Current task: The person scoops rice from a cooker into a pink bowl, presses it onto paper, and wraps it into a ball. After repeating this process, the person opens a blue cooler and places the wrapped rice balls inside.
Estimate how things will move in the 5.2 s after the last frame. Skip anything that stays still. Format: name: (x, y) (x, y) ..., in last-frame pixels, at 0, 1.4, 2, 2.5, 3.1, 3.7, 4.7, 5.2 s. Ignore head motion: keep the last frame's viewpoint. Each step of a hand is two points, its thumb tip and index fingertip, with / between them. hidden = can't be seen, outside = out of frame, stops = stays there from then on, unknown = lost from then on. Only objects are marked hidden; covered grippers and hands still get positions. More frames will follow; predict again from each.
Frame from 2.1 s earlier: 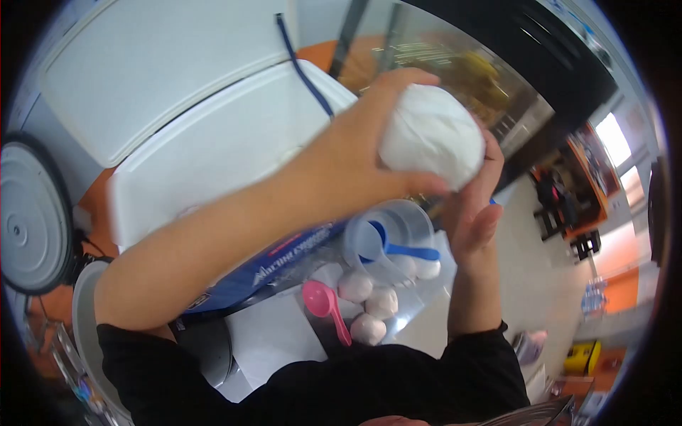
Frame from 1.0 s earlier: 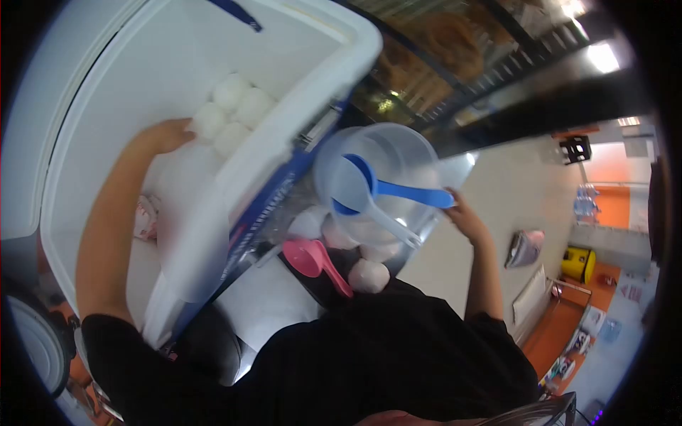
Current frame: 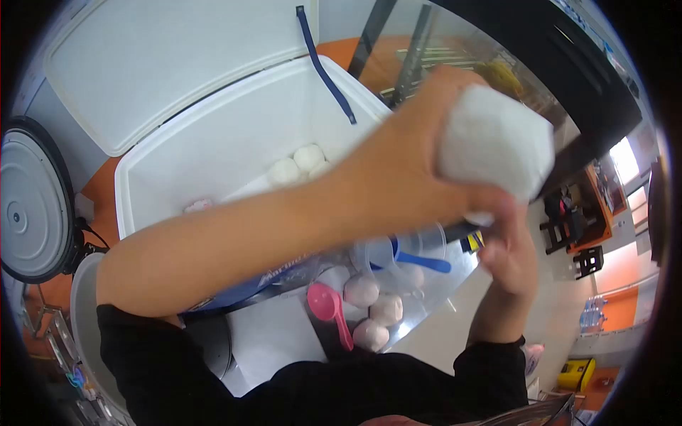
white wrapped rice ball: (496, 146) (338, 194) stops
white wrapped rice ball: (386, 309) (475, 320) (310, 108) (323, 169) stops
white wrapped rice ball: (371, 335) (371, 335) (371, 335) (371, 335) (368, 332) (396, 147) (287, 174) (272, 196)
white wrapped rice ball: (361, 290) (361, 290) (361, 290) (361, 290) (361, 290) (361, 290) (355, 286) (325, 241)
left hand: (494, 217)/(474, 91) (329, 133)/(324, 142) (321, 101)/(320, 100) (321, 155)/(304, 160) (325, 140)/(310, 134) (387, 202)/(412, 104) (295, 171)/(293, 169) unknown
right hand: (475, 255)/(508, 154) (481, 331)/(481, 302) (489, 223)/(498, 142) (465, 317)/(450, 298) (366, 348)/(379, 318) (454, 202)/(460, 143) (354, 294)/(361, 287) unknown

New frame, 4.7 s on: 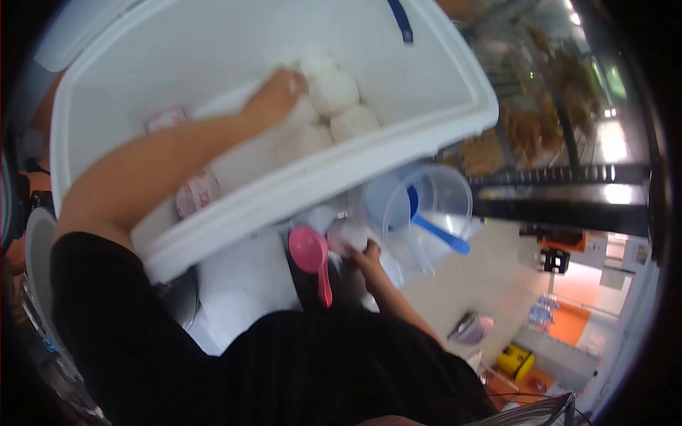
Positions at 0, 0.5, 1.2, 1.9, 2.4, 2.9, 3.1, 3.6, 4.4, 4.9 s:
white wrapped rice ball: (295, 87) (269, 115) (232, 160) (238, 160) (248, 172) (329, 130) (323, 134) (312, 135) (314, 141) (314, 141)
white wrapped rice ball: (347, 236) (326, 180) (277, 56) (289, 101) (289, 101) (289, 101) (289, 101) (289, 101) (289, 101) (243, 129)

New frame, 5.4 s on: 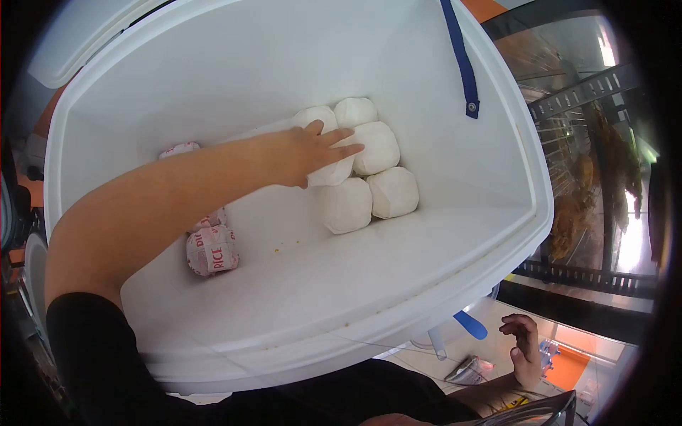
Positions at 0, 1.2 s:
left hand: (306, 177)/(352, 146) outside
right hand: (512, 352)/(515, 316) (424, 340)/(445, 321)

